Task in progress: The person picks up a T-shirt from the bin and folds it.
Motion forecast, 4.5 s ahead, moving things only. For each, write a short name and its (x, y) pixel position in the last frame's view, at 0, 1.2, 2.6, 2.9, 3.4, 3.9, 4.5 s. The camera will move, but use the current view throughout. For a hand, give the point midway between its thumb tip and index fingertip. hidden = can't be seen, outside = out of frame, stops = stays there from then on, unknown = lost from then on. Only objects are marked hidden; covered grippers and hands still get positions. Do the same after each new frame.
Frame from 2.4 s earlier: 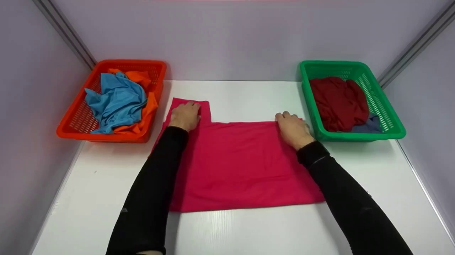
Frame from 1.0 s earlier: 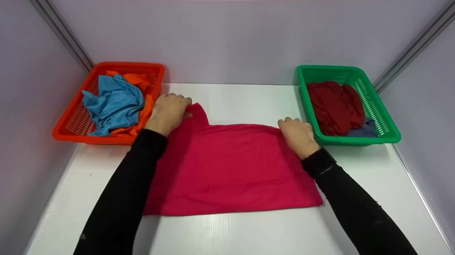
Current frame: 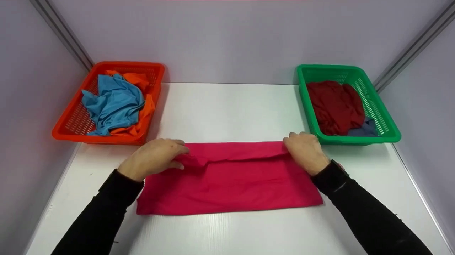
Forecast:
pink T-shirt: (231, 177) (232, 178) (233, 165) (232, 165) (232, 163) (235, 163) (239, 160)
left hand: (184, 165) (196, 170) (214, 154) (216, 157) (221, 147) (224, 151) (232, 154)
right hand: (293, 147) (267, 161) (257, 173) (255, 176) (248, 177) (253, 173) (248, 178)

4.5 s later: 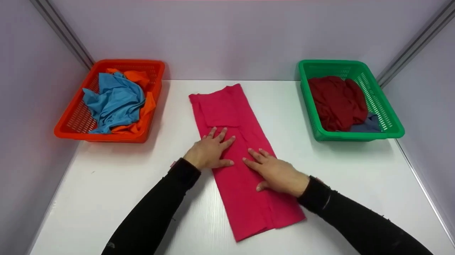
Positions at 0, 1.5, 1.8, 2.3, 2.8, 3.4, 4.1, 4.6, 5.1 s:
pink T-shirt: (240, 157) (242, 147) (241, 141) (241, 142) (241, 142) (241, 141) (238, 132) stops
left hand: (233, 151) (233, 152) (232, 147) (226, 159) (212, 173) (227, 182) (224, 162) (222, 152) (218, 125)
right hand: (249, 175) (243, 173) (243, 165) (253, 172) (270, 170) (256, 181) (264, 162) (265, 154) (258, 126)

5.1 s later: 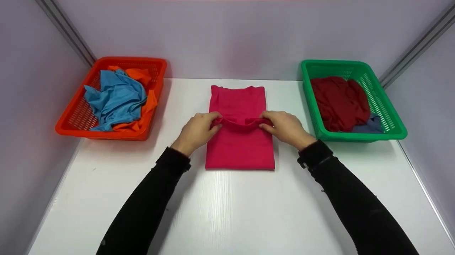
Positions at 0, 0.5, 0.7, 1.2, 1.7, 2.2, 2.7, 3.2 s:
pink T-shirt: (240, 131) (239, 129) (239, 129) (238, 128) (239, 119) (240, 137) (241, 132) (239, 133)
left hand: (220, 124) (219, 128) (223, 149) (221, 155) (216, 140) (215, 129) (213, 106) (229, 136)
right hand: (260, 125) (255, 131) (253, 147) (251, 159) (266, 143) (271, 138) (267, 111) (244, 136)

